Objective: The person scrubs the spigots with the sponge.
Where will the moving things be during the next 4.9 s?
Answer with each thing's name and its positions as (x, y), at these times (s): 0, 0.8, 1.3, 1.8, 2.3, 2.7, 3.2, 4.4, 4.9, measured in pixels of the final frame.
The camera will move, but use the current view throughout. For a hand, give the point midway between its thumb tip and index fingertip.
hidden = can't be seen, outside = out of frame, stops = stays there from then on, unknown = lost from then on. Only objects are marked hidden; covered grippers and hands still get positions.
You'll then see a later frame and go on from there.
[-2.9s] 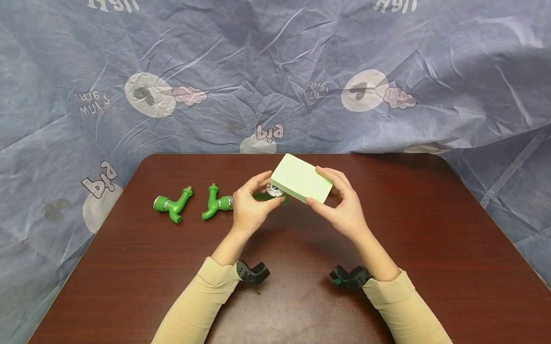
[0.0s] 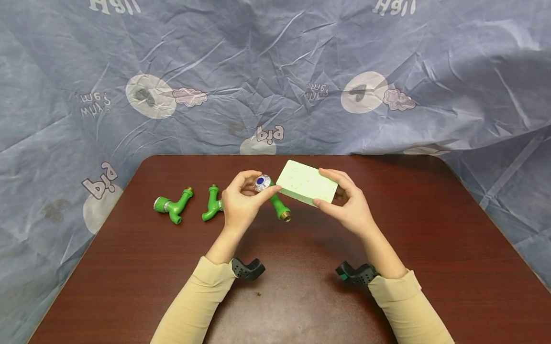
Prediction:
light green sponge: (307, 183) (311, 182) (310, 182) (313, 180) (318, 177) (324, 174) (326, 172) (312, 180) (310, 181)
green spigot: (273, 196) (281, 194) (276, 188) stops
left hand: (275, 182) (280, 183) (278, 182) (275, 182) (271, 180) stops
right hand: (324, 187) (328, 182) (327, 184) (329, 182) (333, 179) (339, 176) (345, 174) (328, 186) (326, 187)

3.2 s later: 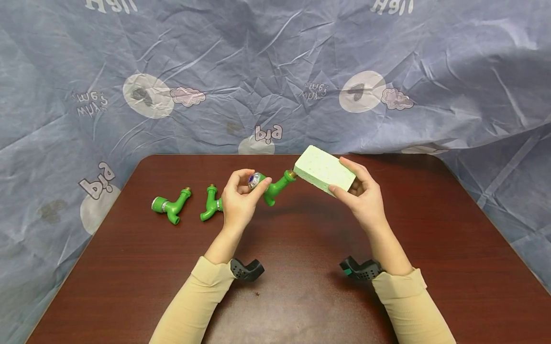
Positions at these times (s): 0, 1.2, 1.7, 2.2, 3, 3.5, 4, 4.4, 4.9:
light green sponge: (325, 171) (310, 180) (308, 181) (312, 178) (320, 172) stops
green spigot: (271, 188) (272, 185) (272, 186) (273, 183) (271, 187) (270, 195) (269, 201) stops
left hand: (268, 176) (266, 175) (268, 176) (269, 176) (262, 180) (261, 188) (262, 194) (262, 188) (230, 171)
right hand: (343, 173) (327, 185) (324, 187) (329, 183) (337, 177) stops

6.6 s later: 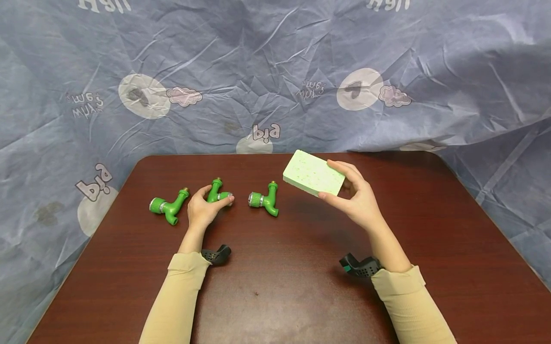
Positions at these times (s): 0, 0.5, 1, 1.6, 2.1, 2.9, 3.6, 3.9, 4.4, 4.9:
light green sponge: (314, 175) (313, 176) (311, 177) (302, 182) (292, 190) (288, 192) (303, 184) (306, 181) (304, 178) (316, 168)
green spigot: (216, 195) (212, 192) (226, 181) (266, 191) (270, 204) (268, 202) (262, 182) (260, 180) (266, 184) (272, 185)
left hand: (226, 191) (223, 189) (239, 181) (278, 192) (286, 197) (284, 196) (271, 186) (267, 184) (274, 187) (279, 190)
right hand: (331, 179) (329, 180) (328, 181) (319, 185) (309, 193) (306, 196) (320, 188) (324, 185) (322, 183) (331, 175)

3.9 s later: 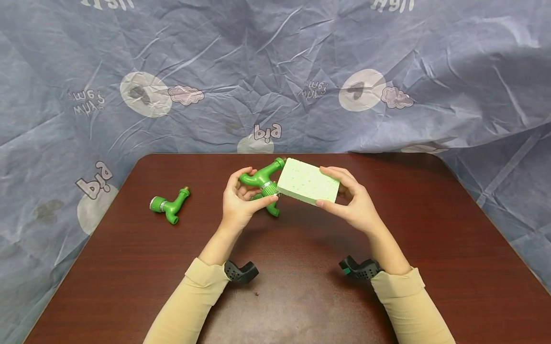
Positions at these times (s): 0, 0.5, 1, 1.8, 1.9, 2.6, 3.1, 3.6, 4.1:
light green sponge: (308, 182) (306, 179) (319, 169) (325, 169) (321, 174) (307, 184) stops
green spigot: (263, 180) (268, 184) (274, 185) (267, 179) (265, 178) (269, 179) (273, 180) stops
left hand: (269, 184) (276, 187) (281, 190) (273, 185) (271, 184) (277, 186) (284, 193) (283, 190) (282, 188)
right hand: (326, 186) (325, 183) (334, 175) (341, 173) (337, 176) (322, 184) stops

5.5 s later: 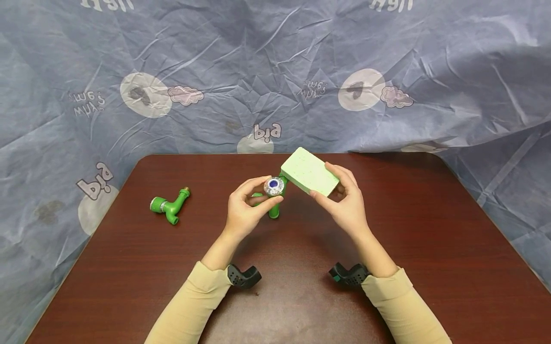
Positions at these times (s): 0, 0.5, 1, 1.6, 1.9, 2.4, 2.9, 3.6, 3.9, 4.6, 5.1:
light green sponge: (310, 173) (304, 182) (306, 179) (308, 179) (310, 177) (308, 184) (308, 185) (308, 185) (306, 188) (308, 185) (309, 179)
left hand: (282, 189) (283, 192) (283, 193) (274, 183) (274, 184) (271, 184) (273, 185) (273, 190) (272, 193) (272, 191) (271, 188)

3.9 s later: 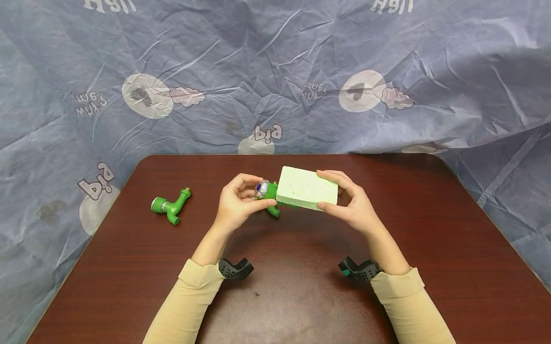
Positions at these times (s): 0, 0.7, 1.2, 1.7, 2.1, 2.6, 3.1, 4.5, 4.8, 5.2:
light green sponge: (307, 188) (309, 185) (310, 180) (301, 181) (307, 174) (311, 172) (316, 172) (321, 170) (325, 168) (306, 177)
green spigot: (270, 191) (271, 190) (270, 187) (273, 193) (274, 188) (271, 183) (269, 179) (283, 183) (284, 183) (280, 188)
right hand: (325, 189) (327, 188) (329, 181) (320, 184) (322, 180) (328, 178) (334, 176) (336, 173) (341, 171) (325, 183)

